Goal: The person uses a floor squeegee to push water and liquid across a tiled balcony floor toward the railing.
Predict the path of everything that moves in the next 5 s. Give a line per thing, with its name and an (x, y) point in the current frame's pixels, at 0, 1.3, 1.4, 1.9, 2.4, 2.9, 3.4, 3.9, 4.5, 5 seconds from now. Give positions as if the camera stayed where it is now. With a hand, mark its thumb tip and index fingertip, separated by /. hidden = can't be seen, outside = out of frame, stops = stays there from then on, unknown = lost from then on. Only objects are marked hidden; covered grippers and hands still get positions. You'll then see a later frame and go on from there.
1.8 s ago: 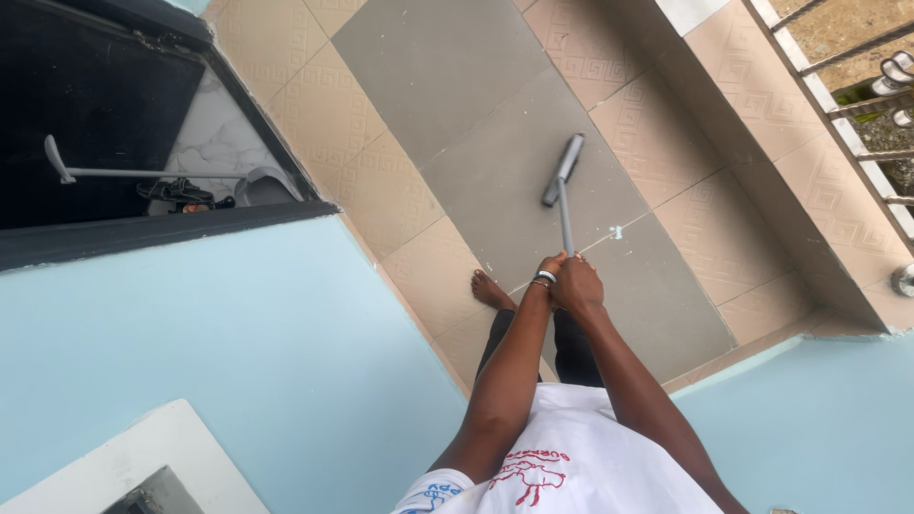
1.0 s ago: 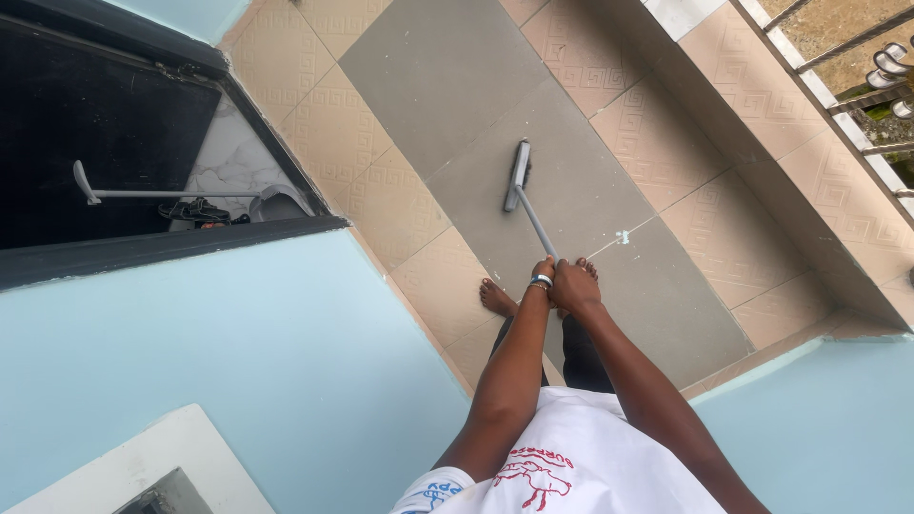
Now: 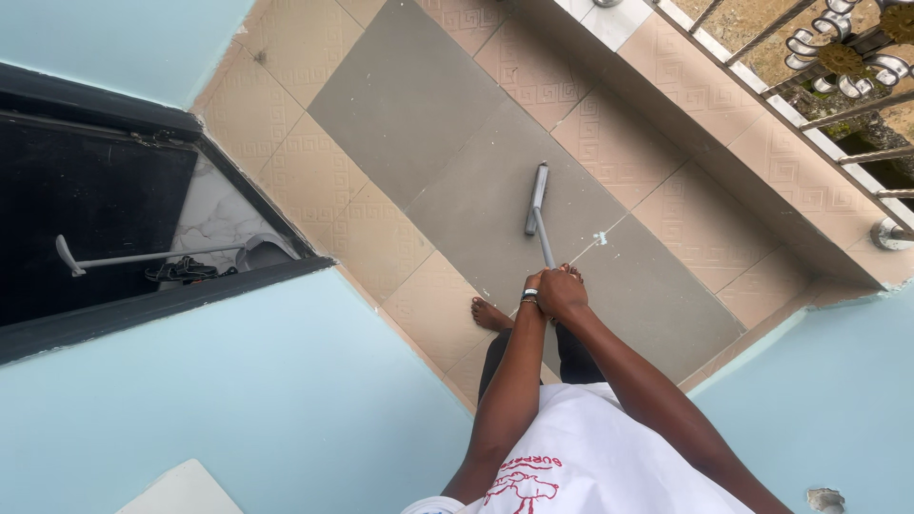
grey long-handled floor squeegee: (538, 218) (559, 219) (544, 227) (513, 230) (479, 241) (435, 257) (448, 248) (465, 247) (518, 302) (448, 316)
left hand: (548, 251)/(574, 254) (567, 262)/(583, 265) (558, 264)/(576, 265) (532, 271)/(551, 271) (522, 278)/(541, 279) (492, 270)/(507, 276) (497, 280)/(515, 280) (506, 292)/(522, 300) (523, 339)/(537, 352) (483, 346)/(497, 363)
right hand: (545, 285)/(553, 280) (562, 282)/(567, 282) (554, 287)/(558, 285) (529, 289)/(535, 290) (521, 293)/(532, 296) (495, 298)/(506, 296) (500, 302)/(510, 298) (500, 317)/(511, 312) (513, 373)/(523, 366) (480, 380)/(492, 373)

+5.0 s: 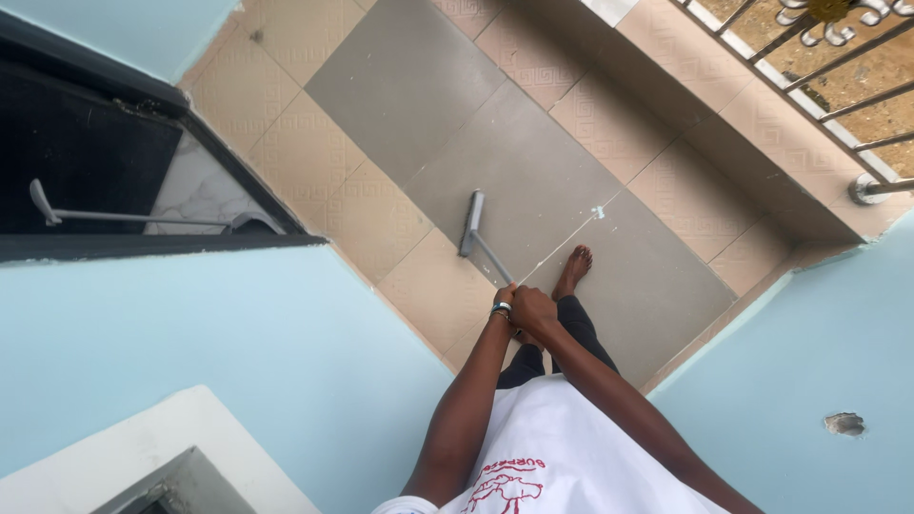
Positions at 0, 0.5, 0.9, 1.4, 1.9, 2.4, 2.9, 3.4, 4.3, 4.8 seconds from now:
grey long-handled floor squeegee: (480, 240) (465, 246) (460, 255) (463, 269) (453, 274) (459, 265) (440, 270) (445, 283) (438, 290) (441, 302)
left hand: (519, 264)/(533, 283) (513, 271)/(530, 289) (503, 274)/(520, 294) (492, 289)/(506, 298) (491, 289)/(494, 296) (509, 284)/(517, 291) (502, 311)/(492, 292) (502, 315)/(501, 303) (504, 296)/(500, 292) (509, 292)/(501, 287)
right hand: (512, 307)/(523, 301) (517, 309)/(528, 304) (505, 314)/(515, 307) (497, 327)/(506, 321) (496, 329)/(505, 321) (512, 323)/(520, 314) (511, 326)/(510, 305) (499, 334)/(504, 325) (508, 312)/(504, 300) (513, 308)/(512, 299)

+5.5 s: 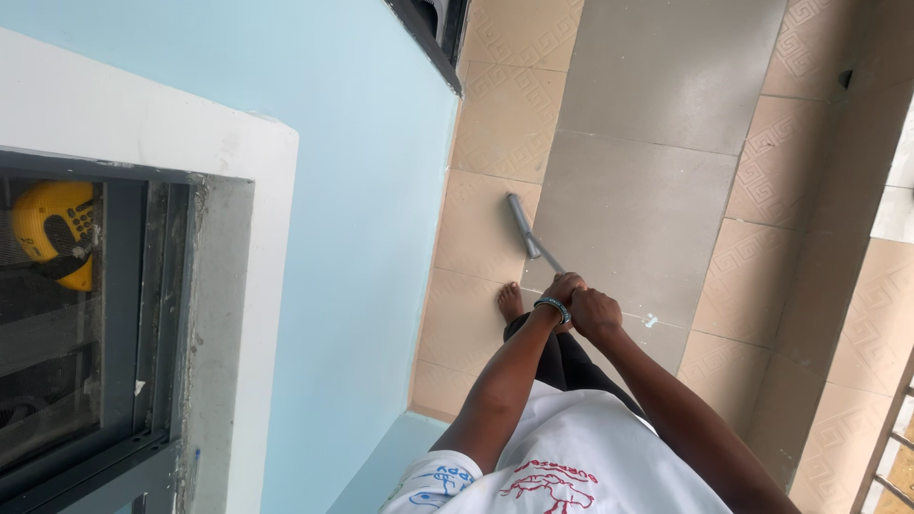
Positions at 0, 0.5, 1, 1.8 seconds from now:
grey long-handled floor squeegee: (534, 241) (484, 245) (502, 175) (482, 142)
left hand: (591, 289)/(585, 287) (556, 272)/(556, 268) (565, 218)/(566, 219) (552, 180)/(546, 175)
right hand: (577, 309)/(581, 306) (553, 292)/(554, 287) (560, 242)/(561, 233) (557, 192)/(559, 189)

